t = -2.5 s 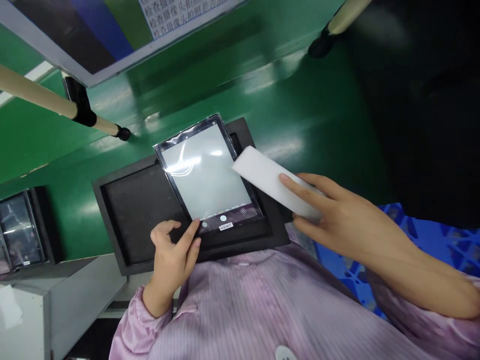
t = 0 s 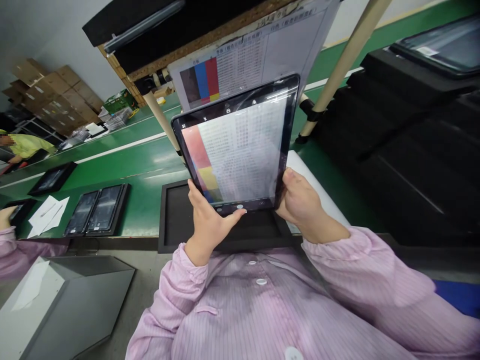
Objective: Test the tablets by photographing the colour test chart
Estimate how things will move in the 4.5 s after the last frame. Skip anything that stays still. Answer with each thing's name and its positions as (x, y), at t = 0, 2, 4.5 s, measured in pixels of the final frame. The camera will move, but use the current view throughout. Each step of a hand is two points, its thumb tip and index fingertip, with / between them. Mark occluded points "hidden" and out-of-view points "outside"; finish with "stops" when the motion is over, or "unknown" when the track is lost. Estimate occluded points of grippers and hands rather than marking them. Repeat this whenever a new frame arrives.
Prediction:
shallow black foam tray: (221, 222) (221, 222) (199, 215)
black tablet in clear film: (239, 150) (239, 179) (240, 207)
left hand: (245, 209)/(189, 181) (205, 201)/(200, 190) (190, 236)/(192, 229)
right hand: (282, 165)/(262, 169) (246, 180)/(285, 126) (253, 185)/(254, 176)

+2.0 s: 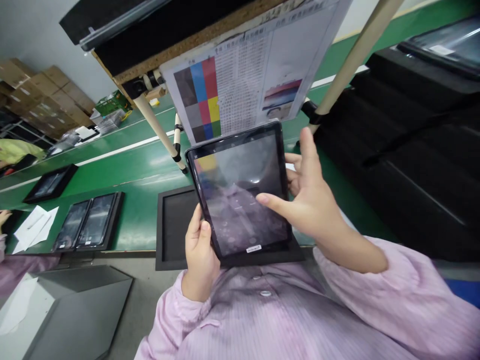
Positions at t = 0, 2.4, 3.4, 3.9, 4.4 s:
shallow black foam tray: (221, 228) (198, 223) (215, 228) (180, 218) (344, 83)
black tablet in clear film: (241, 192) (242, 220) (232, 222) (249, 237) hidden
left hand: (205, 219)/(199, 204) (189, 252)/(191, 243) (214, 257)/(216, 258) unknown
right hand: (251, 197)/(292, 134) (257, 198)/(256, 186) (260, 217)/(262, 209) (297, 247)/(296, 212) unknown

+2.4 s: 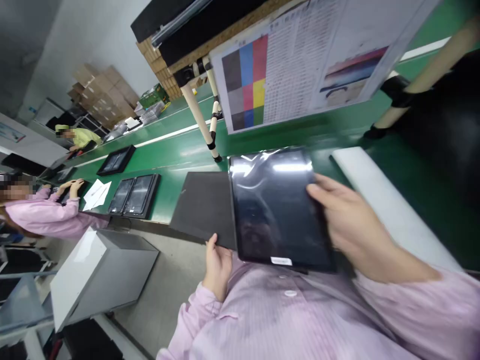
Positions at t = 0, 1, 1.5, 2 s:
shallow black foam tray: (225, 212) (246, 216) (227, 201) hidden
black tablet in clear film: (277, 210) (264, 213) (288, 226) hidden
left hand: (216, 232)/(218, 225) (240, 242)/(243, 244) unknown
right hand: (300, 187)/(300, 176) (299, 211)/(303, 205) (343, 241)/(349, 208) unknown

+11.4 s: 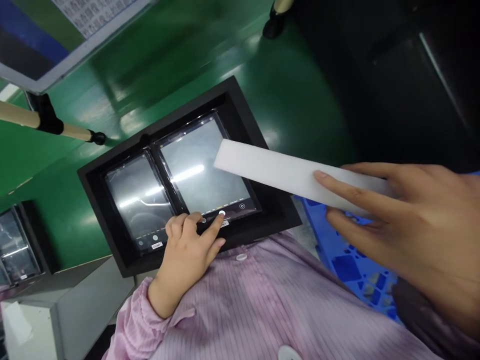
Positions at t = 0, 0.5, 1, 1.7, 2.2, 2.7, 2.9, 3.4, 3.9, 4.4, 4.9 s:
white foam strip: (304, 178) (309, 176) (291, 161) (266, 140) (305, 157) stops
deep black two-slot tray: (187, 180) (187, 180) (187, 180) (181, 192) (174, 199) outside stops
black tablet in clear film: (139, 203) (139, 203) (139, 203) (140, 207) (142, 208) (145, 208) (144, 213) (68, 238) (35, 203) hidden (70, 279)
left hand: (218, 236)/(221, 216) (215, 242)/(218, 219) (171, 260)/(170, 241) (145, 256)/(121, 244) (138, 242)/(116, 234) (105, 250)/(110, 234) (111, 246)/(116, 221) (41, 326)/(25, 284) (168, 262)/outside (176, 262)/outside (24, 326)/outside

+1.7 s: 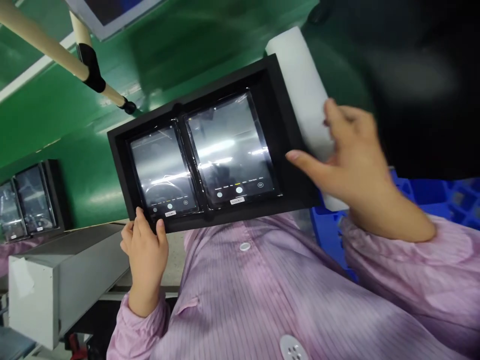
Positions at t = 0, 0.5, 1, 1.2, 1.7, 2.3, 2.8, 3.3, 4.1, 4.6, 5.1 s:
white foam strip: (309, 105) (330, 118) stops
deep black two-slot tray: (210, 155) (208, 154) (208, 293) stops
black tablet in clear film: (163, 172) (164, 173) (164, 177) (164, 179) (122, 156) (140, 76) (130, 65) (148, 160) (147, 186) (147, 194) (110, 229)
black tablet in clear film: (230, 150) (227, 153) (229, 156) (229, 156) (229, 156) (229, 156) (229, 156) (229, 156) (229, 156) (230, 150) (232, 134)
left hand: (159, 220)/(137, 207) (154, 208)/(133, 198) (128, 203)/(129, 195) (136, 198)/(137, 183) (90, 228)/(75, 196) (200, 203)/(28, 206) (207, 204)/(41, 192) (82, 220)/(52, 172) (106, 199)/(106, 179) (120, 200)/(107, 179) (177, 230)/(146, 165)
right hand: (278, 159)/(320, 103) (252, 180)/(285, 117) (265, 162)/(288, 118) (246, 171)/(251, 136) (283, 150)/(213, 102) unknown

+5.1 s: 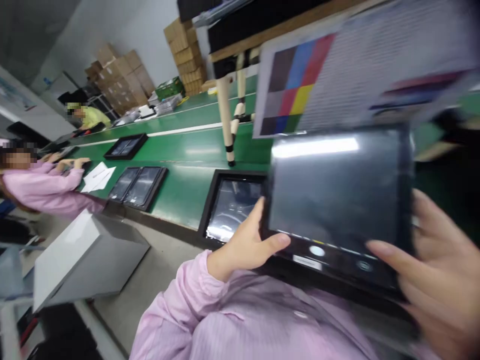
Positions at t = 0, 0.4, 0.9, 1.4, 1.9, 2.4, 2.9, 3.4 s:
black tablet in clear film: (337, 205) (334, 162) (322, 162) (320, 170) (337, 202) (315, 228) stops
left hand: (289, 235)/(265, 195) (318, 238)/(249, 182) (321, 237)/(245, 185) (281, 217)/(249, 184) (266, 205)/(257, 187) (281, 217)/(275, 208) (237, 219)/(244, 210) (232, 217)/(233, 207)
right hand: (359, 225)/(394, 185) (454, 192)/(349, 173) (447, 193)/(348, 179) (447, 200)/(341, 182) outside (469, 203)/(426, 175) (317, 230)/(308, 223) (361, 236)/(338, 235)

